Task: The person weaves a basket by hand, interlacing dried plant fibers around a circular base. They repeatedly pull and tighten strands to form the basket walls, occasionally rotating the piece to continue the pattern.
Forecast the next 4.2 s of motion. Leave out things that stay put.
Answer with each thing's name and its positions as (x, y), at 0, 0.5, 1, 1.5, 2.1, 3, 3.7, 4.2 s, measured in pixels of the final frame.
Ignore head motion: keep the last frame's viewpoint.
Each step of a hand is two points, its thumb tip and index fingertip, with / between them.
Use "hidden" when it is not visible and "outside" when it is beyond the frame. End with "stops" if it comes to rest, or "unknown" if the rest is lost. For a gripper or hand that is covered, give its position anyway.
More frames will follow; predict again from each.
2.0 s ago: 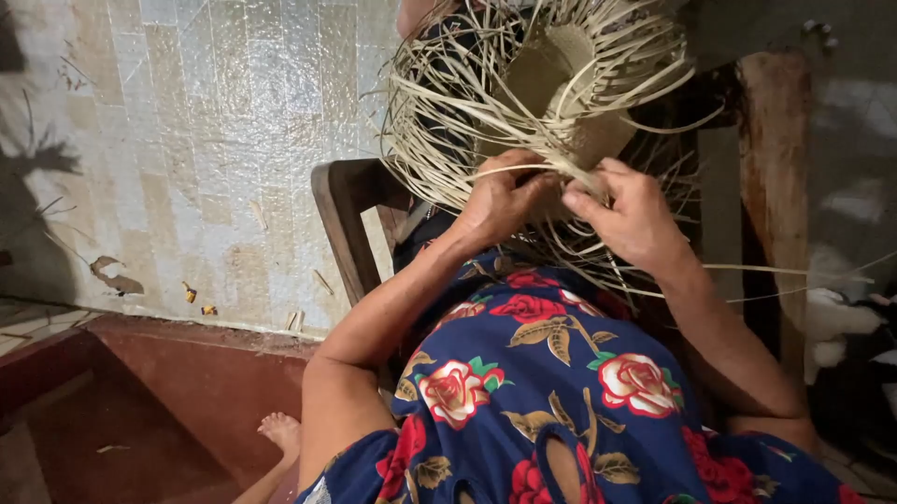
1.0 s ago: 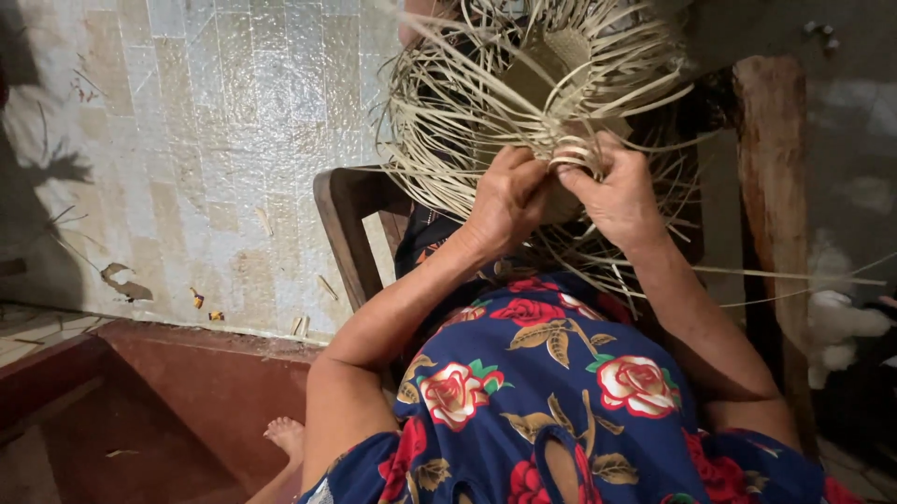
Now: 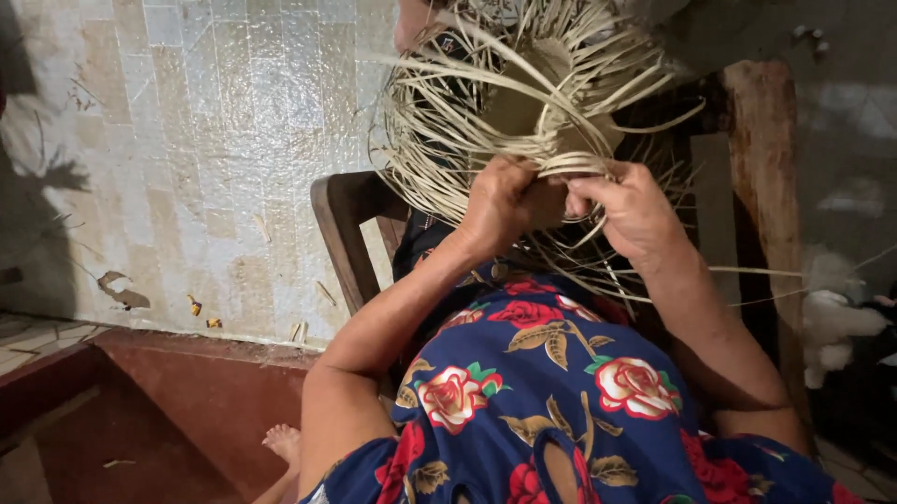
partly woven straw basket: (551, 120) (551, 120) (551, 121) (551, 120) (551, 117) (543, 113) (530, 114) (538, 114)
left hand: (571, 182)/(554, 185) (550, 171)/(536, 171) (537, 142)/(544, 153) (502, 144)/(487, 150) (541, 190)/(520, 166) (548, 165)/(539, 170) (540, 166)/(526, 161) (543, 168)/(534, 161)
right hand: (566, 184)/(570, 193) (565, 278)/(550, 257) (566, 239)/(564, 244) (550, 231)/(551, 233) (547, 232)/(545, 223) (552, 144)/(534, 140) (537, 147)/(531, 142) (551, 144)/(541, 141)

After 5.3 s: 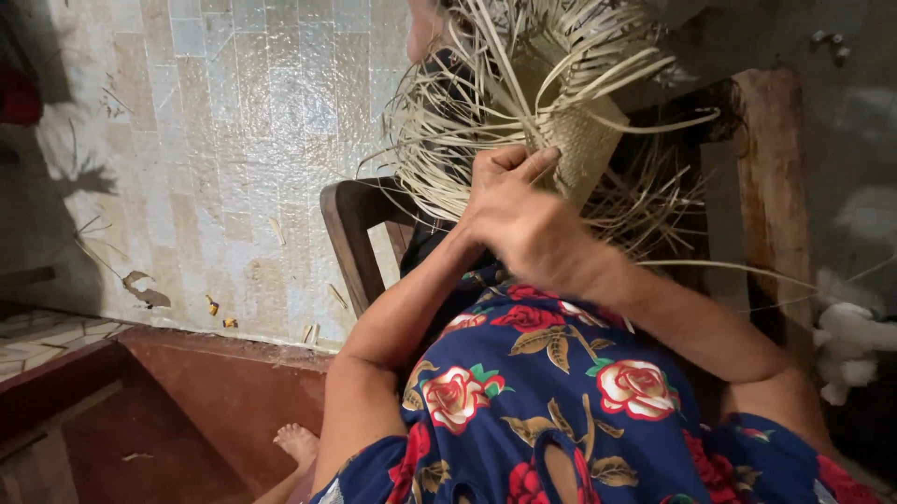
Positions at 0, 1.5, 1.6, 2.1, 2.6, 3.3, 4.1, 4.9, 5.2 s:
partly woven straw basket: (552, 119) (540, 128) (538, 127) (535, 125) (547, 121) (550, 126) (545, 125) (551, 126) (553, 126)
left hand: (548, 157)/(529, 179) (521, 192)/(521, 188) (518, 190)/(520, 188) (522, 181)/(521, 165) (532, 180)/(538, 185) (540, 189)/(539, 189) (542, 196)/(538, 186) (543, 186)/(540, 188) (551, 193)/(542, 189)
right hand: (470, 226)/(467, 235) (527, 184)/(525, 182) (517, 178)/(513, 168) (517, 172)/(525, 165) (522, 205)/(533, 208) (554, 210)/(552, 222) (558, 164)/(554, 127) (560, 213)/(557, 216) (570, 194)/(560, 184)

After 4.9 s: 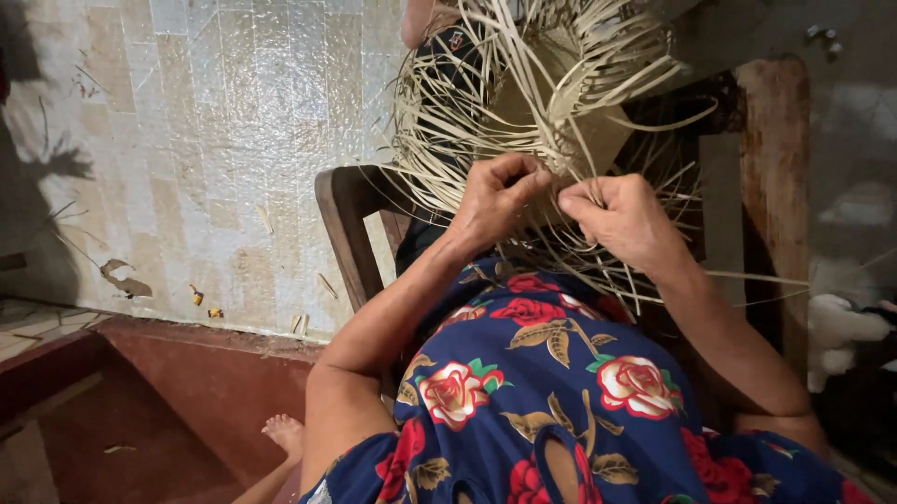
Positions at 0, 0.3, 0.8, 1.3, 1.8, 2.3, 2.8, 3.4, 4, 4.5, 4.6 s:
left hand: (548, 177)/(545, 179) (556, 184)/(547, 180) (542, 177)/(547, 173) (553, 173)/(548, 177) (555, 179)/(540, 178) (545, 172)/(547, 170) (542, 164)/(539, 170) (477, 60)/(484, 62) (550, 165)/(534, 166) (552, 157)/(542, 156) (544, 157)/(533, 149)
right hand: (565, 205)/(562, 208) (576, 186)/(566, 175) (552, 186)/(562, 166) (557, 208)/(572, 202) (567, 186)/(561, 180) (547, 152)/(549, 141) (609, 181)/(702, 121) (563, 239)/(565, 244) (553, 227)/(553, 228) (554, 159)/(541, 147) (552, 158)/(541, 144)

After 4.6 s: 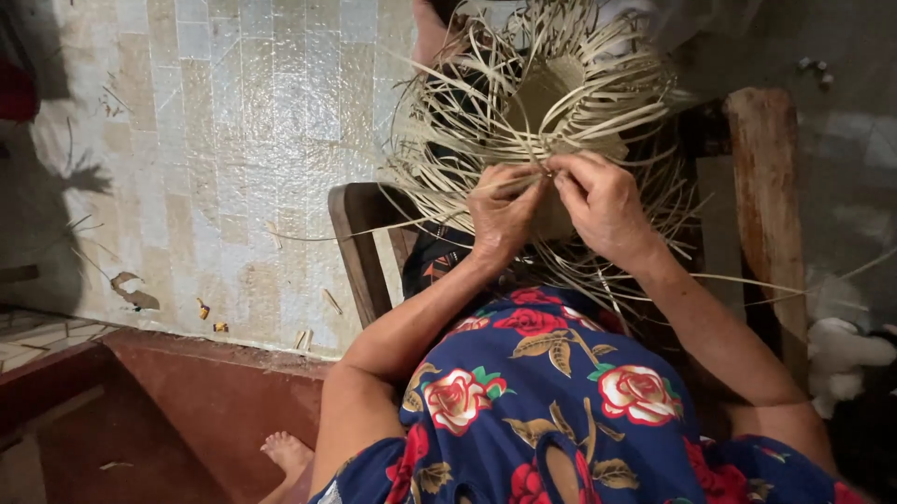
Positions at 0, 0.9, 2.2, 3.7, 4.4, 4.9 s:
left hand: (547, 174)/(537, 167) (516, 172)/(512, 189) (523, 202)/(528, 195) (546, 186)/(553, 195) (555, 196)/(556, 194) (552, 200)/(552, 192)
right hand: (555, 176)/(544, 162) (557, 205)/(567, 221) (523, 191)/(519, 176) (553, 217)/(559, 219) (558, 223)/(557, 227) (574, 204)/(565, 197)

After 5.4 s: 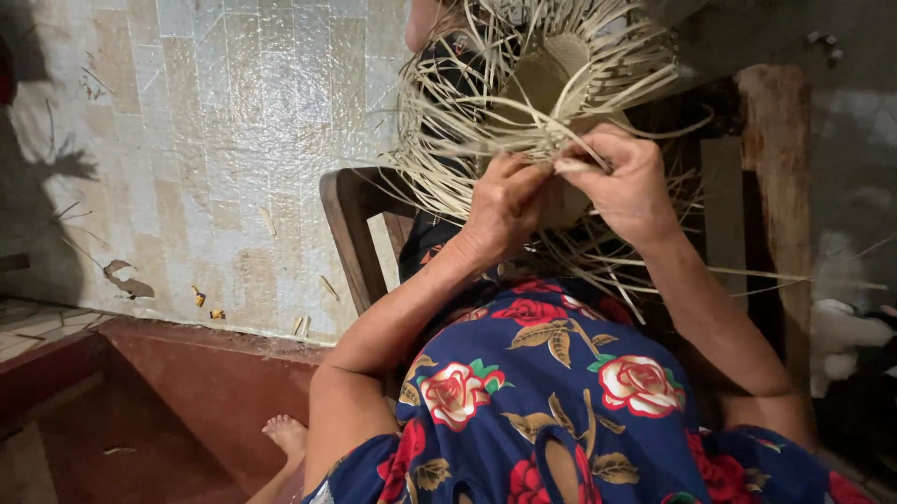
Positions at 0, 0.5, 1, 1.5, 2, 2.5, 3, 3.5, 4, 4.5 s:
left hand: (551, 176)/(558, 165) (549, 175)/(549, 174) (555, 181)/(553, 177) (545, 180)/(548, 174) (550, 174)/(552, 172) (553, 173)/(555, 169) (546, 172)/(555, 167) (546, 151)/(561, 145) (473, 82)/(462, 109) (566, 169)/(552, 170)
right hand: (551, 166)/(560, 153) (568, 181)/(584, 173) (565, 200)/(568, 188) (570, 164)/(570, 144) (549, 212)/(563, 206) (568, 194)/(577, 189) (650, 136)/(828, 38) (576, 226)/(571, 237) (571, 220)/(564, 234) (558, 227)/(564, 227)

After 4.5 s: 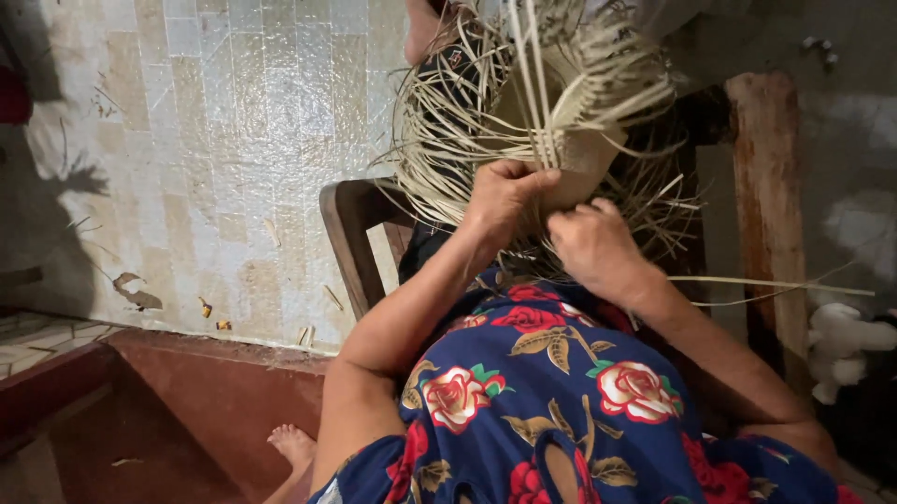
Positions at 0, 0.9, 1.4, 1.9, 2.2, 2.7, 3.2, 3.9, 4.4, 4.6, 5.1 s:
partly woven straw basket: (555, 126) (539, 123) (536, 123) (537, 123) (543, 122) (545, 125) (542, 130) (533, 126) (537, 124) (543, 125) (547, 127)
left hand: (559, 177)/(545, 178) (534, 171)/(534, 173) (529, 170)/(531, 165) (542, 155)/(536, 164) (543, 153)/(533, 171) (537, 214)/(530, 228) (522, 181)/(518, 178) (522, 192)/(527, 185) (541, 184)/(546, 171) (532, 175)/(542, 172) (543, 176)/(547, 178)
right hand: (553, 234)/(559, 234) (548, 148)/(554, 149) (540, 152)/(542, 152) (543, 163)/(544, 156) (459, 261)/(443, 259) (547, 195)/(545, 204) (538, 205)/(536, 216) (518, 173)/(520, 164) (531, 158)/(528, 151) (534, 200)/(530, 196) (547, 206)/(560, 201)

